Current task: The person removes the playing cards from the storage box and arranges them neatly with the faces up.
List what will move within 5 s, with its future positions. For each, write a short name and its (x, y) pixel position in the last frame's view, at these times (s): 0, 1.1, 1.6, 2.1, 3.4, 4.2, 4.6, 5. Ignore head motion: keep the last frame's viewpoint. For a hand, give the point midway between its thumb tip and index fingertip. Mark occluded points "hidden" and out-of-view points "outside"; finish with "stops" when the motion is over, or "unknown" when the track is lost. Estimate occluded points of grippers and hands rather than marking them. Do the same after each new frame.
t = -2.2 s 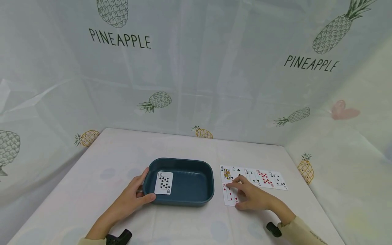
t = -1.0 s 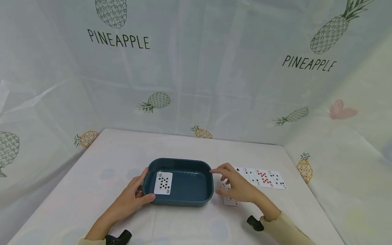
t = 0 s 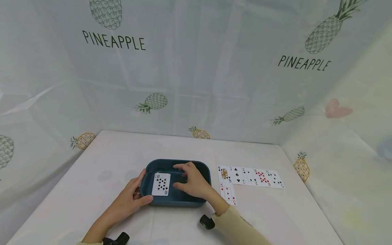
ten of spades playing card: (161, 184) (161, 184) (164, 183) (165, 183) (167, 183) (174, 182) (187, 179) (202, 175)
right hand: (173, 178) (162, 184) (166, 185) (165, 186) (165, 185) (173, 184) (186, 181) (203, 177)

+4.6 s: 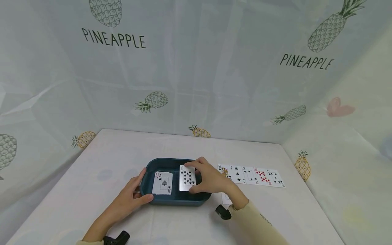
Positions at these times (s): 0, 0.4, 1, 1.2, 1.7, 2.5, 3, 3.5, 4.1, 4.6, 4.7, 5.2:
ten of spades playing card: (187, 178) (203, 174) (234, 185) (242, 190) (243, 195) stops
right hand: (187, 180) (203, 176) (236, 188) (243, 192) (246, 197) (245, 198) (245, 199) (244, 199) (231, 187) (201, 175) (195, 174) (171, 176)

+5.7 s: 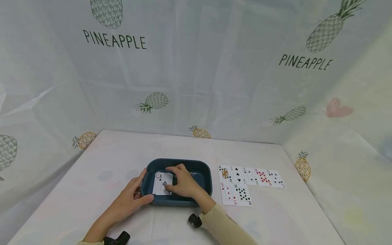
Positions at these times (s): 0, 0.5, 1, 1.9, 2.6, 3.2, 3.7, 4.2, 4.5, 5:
ace of spades playing card: (164, 184) (165, 184) (166, 183) (169, 183) (169, 183) (169, 184) (172, 183) (176, 184) (182, 182) (188, 178)
right hand: (164, 180) (162, 189) (163, 189) (165, 185) (166, 185) (167, 187) (169, 186) (175, 186) (180, 185) (186, 180)

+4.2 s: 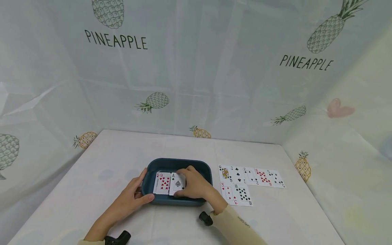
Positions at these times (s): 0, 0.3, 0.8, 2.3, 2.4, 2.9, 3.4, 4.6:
ace of spades playing card: (177, 184) (183, 182) (188, 177) (234, 182) (239, 185) (257, 195) stops
right hand: (175, 186) (180, 185) (187, 180) (235, 186) (240, 187) (258, 197) (259, 200) (258, 201)

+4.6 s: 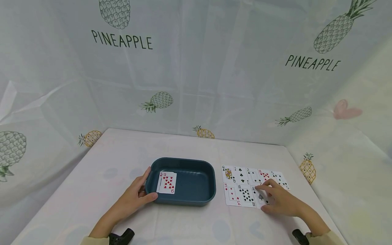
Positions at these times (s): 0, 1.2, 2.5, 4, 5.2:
right hand: (261, 202) (245, 186) (176, 176) (171, 184) (172, 184)

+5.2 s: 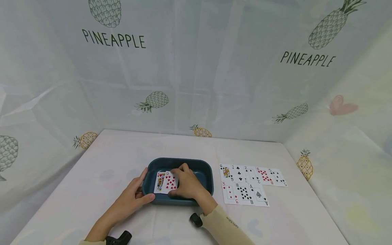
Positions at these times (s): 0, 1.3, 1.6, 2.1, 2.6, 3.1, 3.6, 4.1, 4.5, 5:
nine of hearts playing card: (170, 182) (171, 183) (172, 181) (176, 182) (194, 174) (231, 175) (265, 187) (275, 196) stops
right hand: (169, 185) (169, 184) (171, 183) (175, 183) (194, 176) (232, 179) (268, 189) (277, 198) (277, 200) (275, 200)

